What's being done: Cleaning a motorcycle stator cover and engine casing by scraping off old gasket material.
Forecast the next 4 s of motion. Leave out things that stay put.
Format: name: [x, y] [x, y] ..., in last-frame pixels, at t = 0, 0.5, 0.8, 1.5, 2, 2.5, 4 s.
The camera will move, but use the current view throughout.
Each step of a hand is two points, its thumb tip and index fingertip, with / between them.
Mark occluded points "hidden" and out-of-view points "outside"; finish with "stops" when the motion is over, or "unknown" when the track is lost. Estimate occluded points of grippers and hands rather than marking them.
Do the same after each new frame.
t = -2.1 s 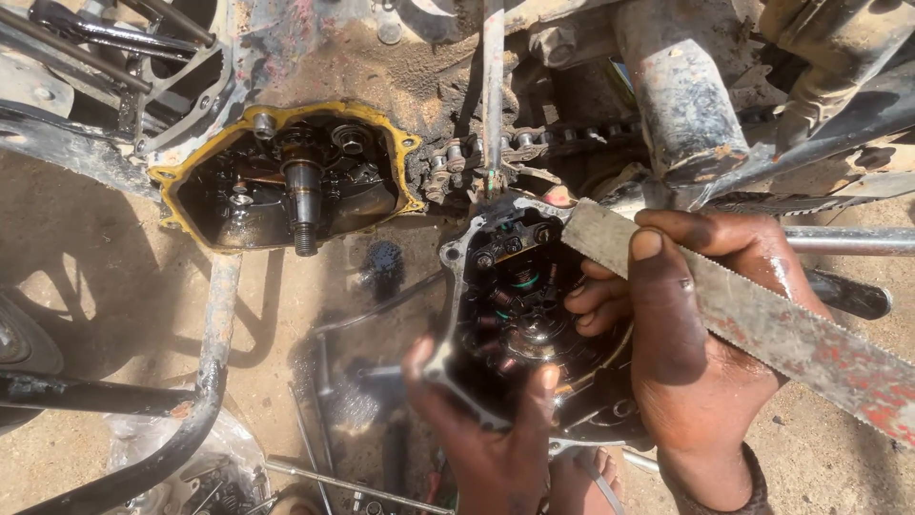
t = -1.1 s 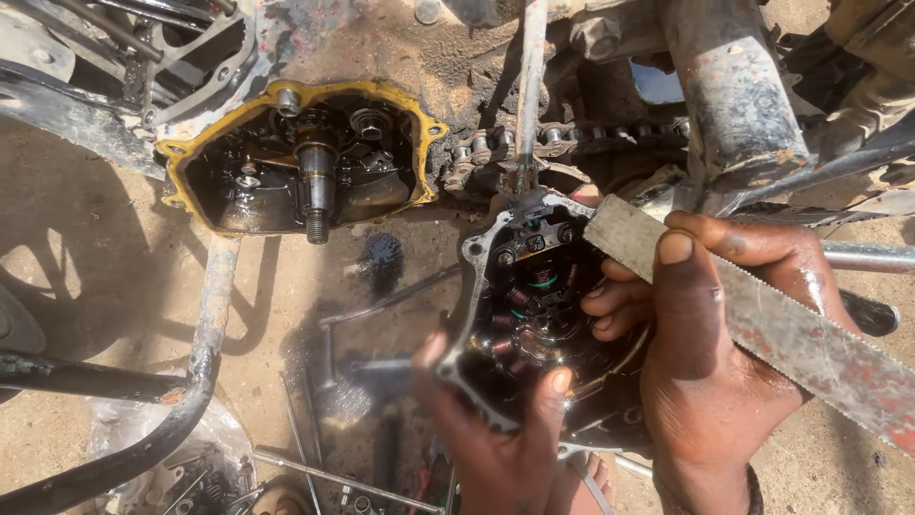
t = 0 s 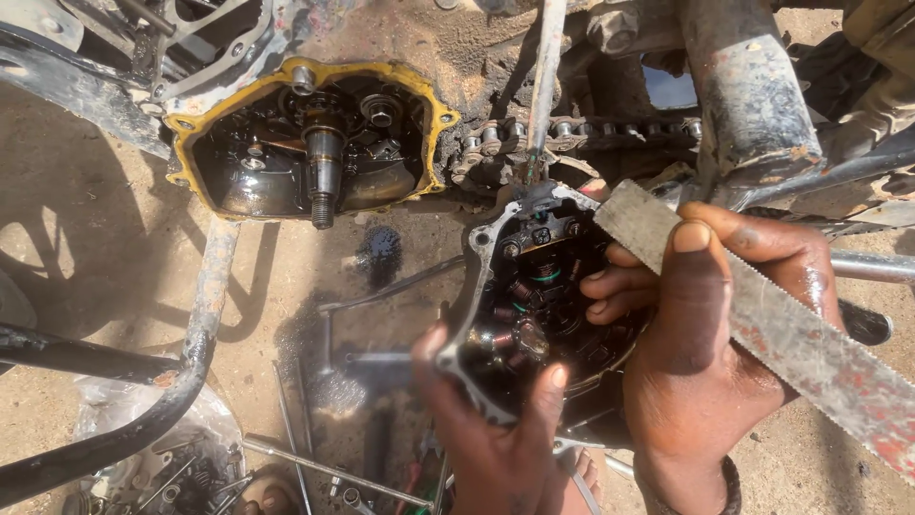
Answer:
stator cover with copper coils: [558, 315] [548, 316] [555, 313] [551, 313] [541, 317] [556, 316] [615, 318]
wide hacksaw blade: [769, 323] [695, 363] [738, 342] [738, 328] [712, 299] [784, 343] [832, 365]
left hand: [547, 374]/[442, 331] [539, 375]/[448, 323] [540, 374]/[457, 326] [540, 370]/[454, 318] [536, 374]/[447, 317] [525, 360]/[452, 315] [463, 249]/[429, 191]
right hand: [693, 230]/[708, 232] [617, 254]/[630, 259] [694, 276]/[711, 271] [684, 243]/[681, 247] [633, 215]/[633, 211] [762, 301]/[769, 275] [766, 280]/[785, 269]

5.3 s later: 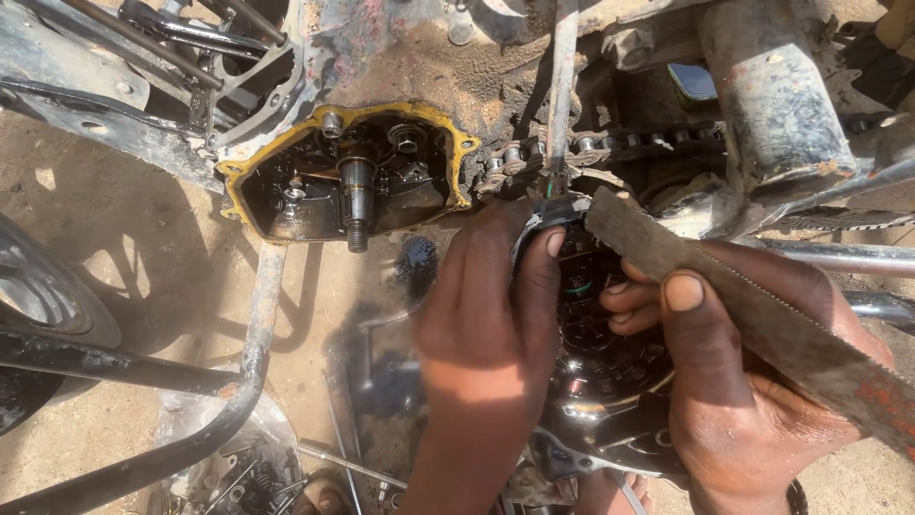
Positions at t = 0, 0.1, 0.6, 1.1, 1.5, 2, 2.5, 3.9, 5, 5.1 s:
wide hacksaw blade: [765, 322] [764, 323] [755, 312] [734, 304] [734, 277] [749, 333] [753, 338] [788, 348] [799, 308] [792, 295]
left hand: [546, 234]/[529, 214] [538, 231]/[525, 220] [506, 232]/[514, 221] [499, 232]/[511, 221] [495, 236]/[508, 222] [473, 238]/[502, 219] [537, 243]/[524, 209] [497, 240]/[488, 229] [537, 231]/[517, 205] [537, 232]/[516, 204]
right hand: [684, 270]/[692, 253] [682, 271]/[692, 256] [654, 264]/[651, 248] [622, 273]/[622, 255] [608, 262]/[597, 238] [613, 270]/[604, 253] [642, 268]/[637, 241] [697, 273]/[692, 263] [712, 261]/[672, 265] [706, 251]/[664, 256]

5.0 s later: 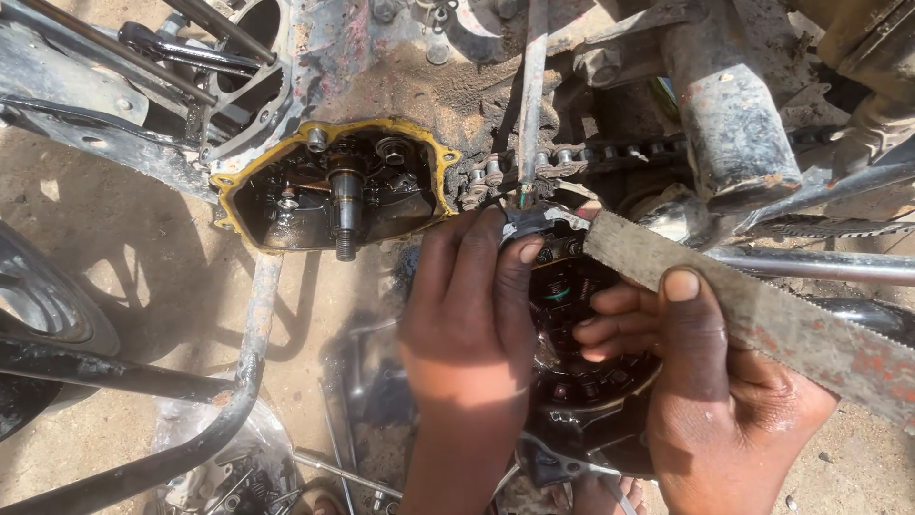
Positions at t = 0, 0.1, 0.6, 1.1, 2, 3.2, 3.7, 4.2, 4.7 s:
stator cover with copper coils: [575, 349] [577, 353] [572, 346] [568, 344] [552, 341] [565, 338] [570, 340] [558, 338] [553, 338]
wide hacksaw blade: [761, 315] [754, 302] [754, 309] [743, 293] [713, 312] [712, 268] [716, 300] [706, 278] [690, 257]
left hand: [520, 241]/[502, 217] [520, 242]/[502, 216] [523, 237]/[502, 206] [513, 237]/[498, 205] [504, 238]/[487, 203] [511, 238]/[494, 202] stops
right hand: [682, 271]/[647, 275] [675, 261]/[640, 266] [684, 265]/[623, 292] [669, 251]/[617, 268] [651, 271]/[611, 276] [667, 241]/[622, 263] [660, 259]/[613, 282] [648, 250]/[607, 278] [649, 232]/[612, 258]

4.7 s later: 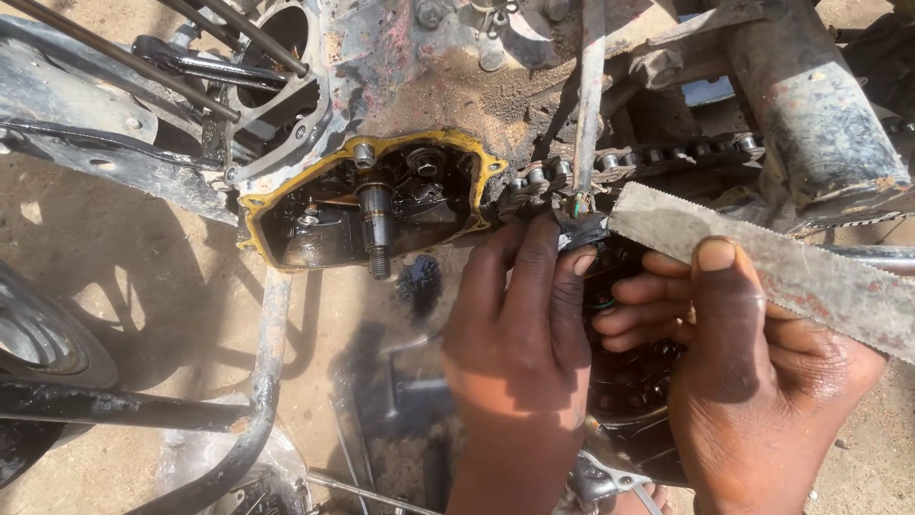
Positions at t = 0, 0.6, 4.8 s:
stator cover with copper coils: [623, 363] [619, 362] [594, 361]
wide hacksaw blade: [772, 269] [787, 276] [865, 458]
left hand: [567, 252]/[548, 214] [552, 249]/[537, 213] [586, 472]/[573, 451]
right hand: [726, 244]/[674, 270] [730, 249]/[683, 268] [853, 462]/[839, 435]

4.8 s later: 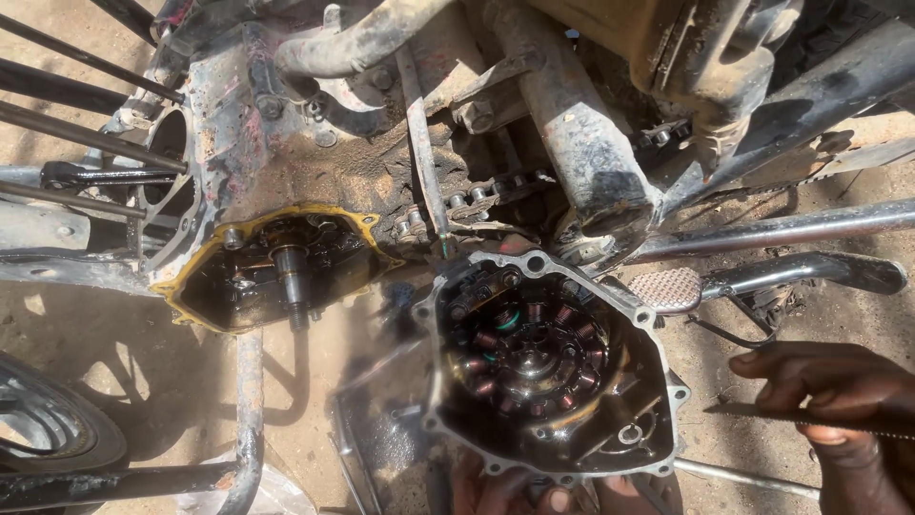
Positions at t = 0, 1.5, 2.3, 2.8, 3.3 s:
wide hacksaw blade: [818, 419] [752, 303] [771, 307] [774, 279] [801, 308]
right hand: [808, 424]/[790, 399] [703, 339]/[684, 311] [705, 338]/[689, 309] [692, 332]/[687, 292] [694, 351]/[696, 326]

